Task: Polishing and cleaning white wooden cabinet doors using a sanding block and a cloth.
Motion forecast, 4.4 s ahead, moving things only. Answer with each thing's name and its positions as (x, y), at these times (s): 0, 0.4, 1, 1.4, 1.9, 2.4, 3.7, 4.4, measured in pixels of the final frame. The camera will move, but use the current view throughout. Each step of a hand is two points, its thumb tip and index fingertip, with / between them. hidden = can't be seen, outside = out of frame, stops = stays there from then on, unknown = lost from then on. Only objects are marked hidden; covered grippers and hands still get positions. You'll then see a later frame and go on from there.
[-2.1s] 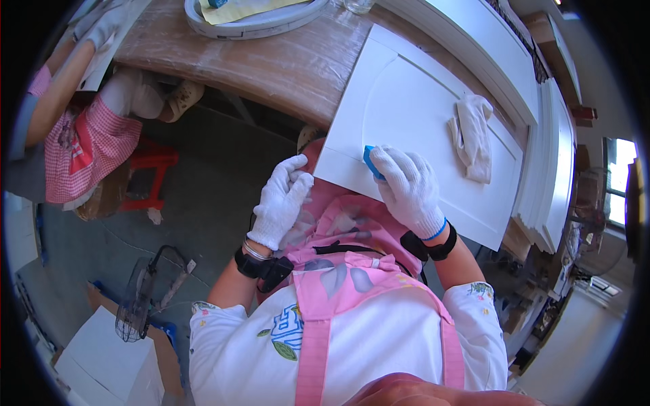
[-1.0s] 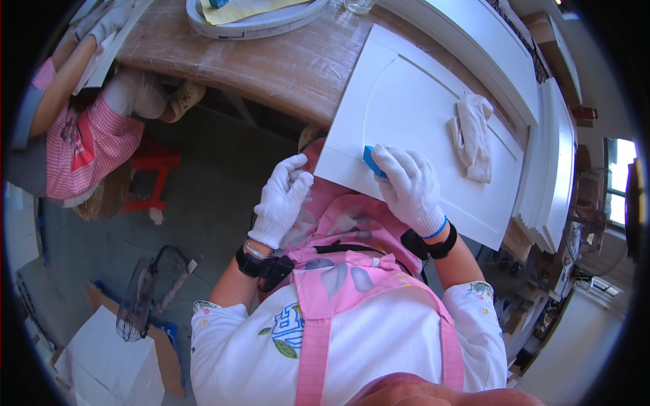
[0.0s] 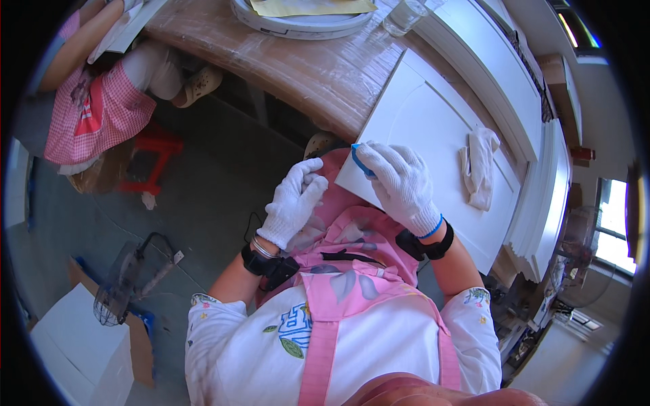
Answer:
blue sanding block: (362, 160) (362, 161) (364, 164) (364, 164) (359, 155) (364, 157) (369, 156) (437, 166)
right hand: (373, 172)/(360, 151) (375, 173)/(362, 151) (376, 173)/(362, 153) (376, 174)/(362, 156) (379, 174)/(360, 156) (384, 173)/(363, 157) (383, 167)/(376, 147) (450, 165)/(436, 151)

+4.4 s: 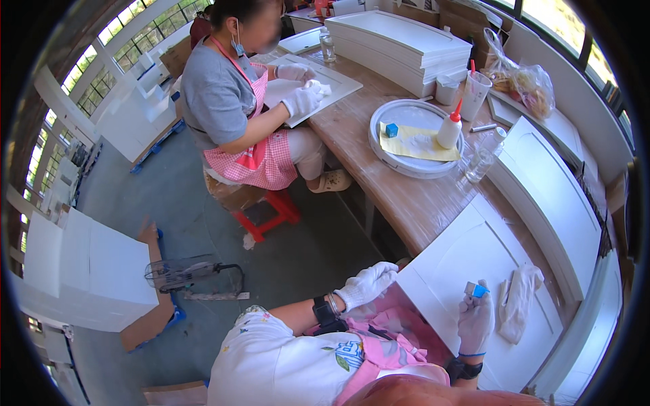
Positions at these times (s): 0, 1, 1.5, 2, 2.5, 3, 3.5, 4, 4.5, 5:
blue sanding block: (476, 291) (488, 321) (477, 316) (474, 302) (477, 303) (476, 296) (470, 287) (465, 282) (475, 278) (473, 280)
left hand: (394, 276)/(393, 269) (396, 271)/(395, 271) (400, 276)/(399, 281) (405, 278)/(407, 285) (408, 293)/(411, 297) (400, 294)/(410, 296) (400, 296)/(410, 298) (398, 299)/(406, 298) (384, 226)/(368, 196) (384, 211)/(357, 172)
right hand: (486, 291)/(480, 280) (497, 324)/(487, 317) (486, 318)/(477, 311) (484, 304)/(481, 286) (487, 300)/(478, 291) (486, 297)/(475, 290) (482, 286)/(473, 277) (477, 282)/(467, 272) (486, 277)/(476, 270) (485, 278)/(473, 276)

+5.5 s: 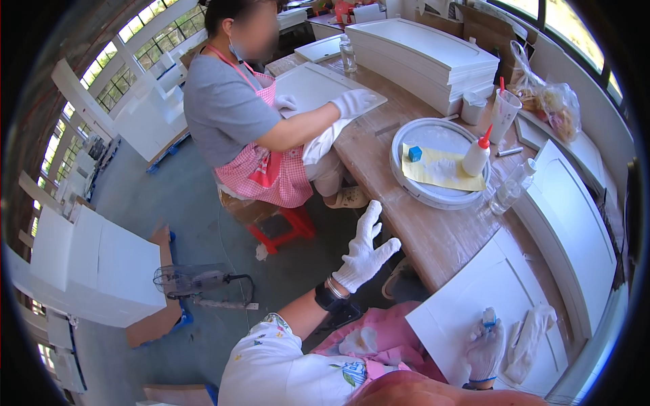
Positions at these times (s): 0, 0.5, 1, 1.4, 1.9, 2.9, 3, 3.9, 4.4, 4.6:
blue sanding block: (490, 320) (490, 321) (489, 320) (491, 320) (500, 330) (498, 328) (499, 332) (490, 332) (482, 324) (469, 325)
right hand: (497, 319)/(489, 310) (498, 320)/(489, 311) (497, 319)/(488, 310) (499, 319)/(490, 311) (508, 329)/(500, 321) (506, 327)/(503, 312) (505, 331)/(501, 317) (501, 329)/(493, 322) (491, 326)/(486, 315) (466, 333)/(481, 316)

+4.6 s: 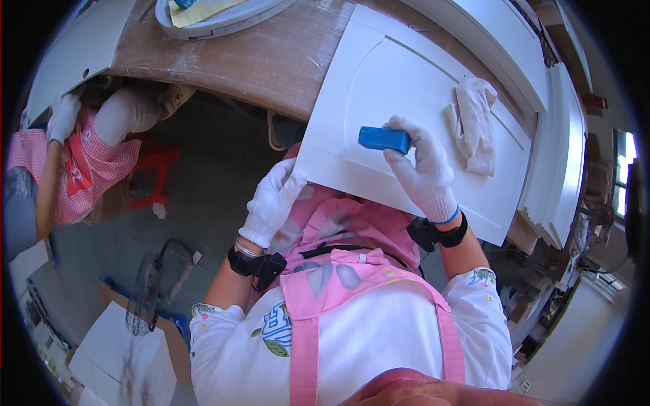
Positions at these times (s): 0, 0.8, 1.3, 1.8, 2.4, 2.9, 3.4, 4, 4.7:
blue sanding block: (384, 139) (362, 148) (361, 144) (387, 121) (398, 129) (383, 127) (366, 129) (357, 127) (358, 111)
right hand: (388, 150)/(393, 120) (368, 161)/(361, 137) (368, 154)/(360, 129) (395, 121)/(396, 96) (411, 109)/(398, 117) (387, 129)/(379, 111) (369, 141)/(369, 95) (364, 140)/(355, 95) (361, 125)/(358, 84)

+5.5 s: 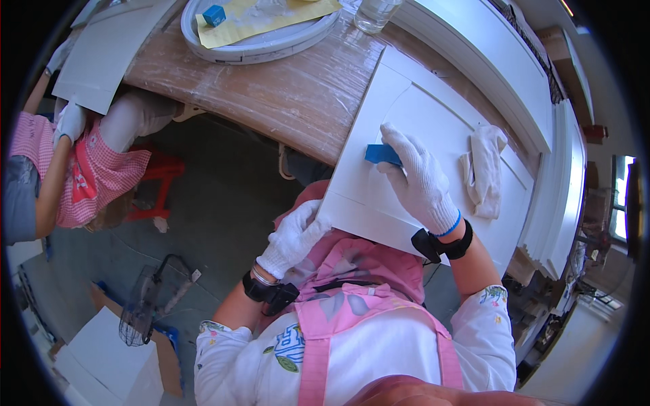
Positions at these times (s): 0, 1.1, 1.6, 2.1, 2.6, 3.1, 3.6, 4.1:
blue sanding block: (383, 154) (381, 146) (387, 127) (406, 99) (390, 119) (380, 129) (396, 101) (407, 91)
right hand: (386, 171)/(383, 132) (386, 155)/(381, 120) (390, 133)/(387, 105) (402, 107)/(404, 82) (394, 121)/(393, 96) (386, 133)/(380, 108) (395, 114)/(393, 90) (404, 100)/(405, 77)

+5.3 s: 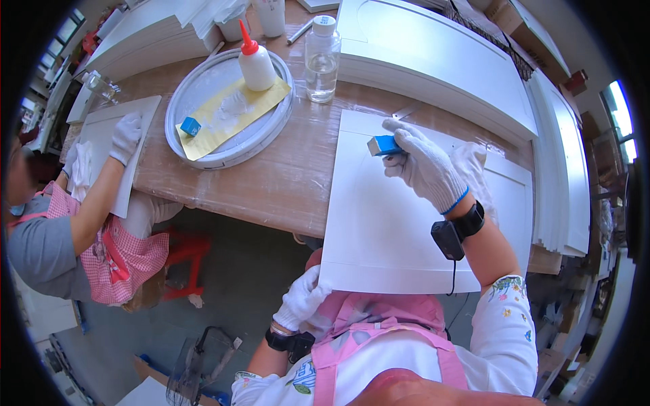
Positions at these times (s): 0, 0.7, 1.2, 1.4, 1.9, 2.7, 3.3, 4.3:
blue sanding block: (385, 145) (385, 144) (385, 148) (379, 150) (367, 168) (369, 159) (376, 151) (378, 148)
right hand: (399, 128)/(383, 125) (400, 131)/(388, 143) (376, 153)/(382, 133) (371, 159)/(378, 131) (366, 176)/(365, 151) (372, 162)/(368, 142) (379, 157)/(375, 138) (386, 150)/(374, 135)

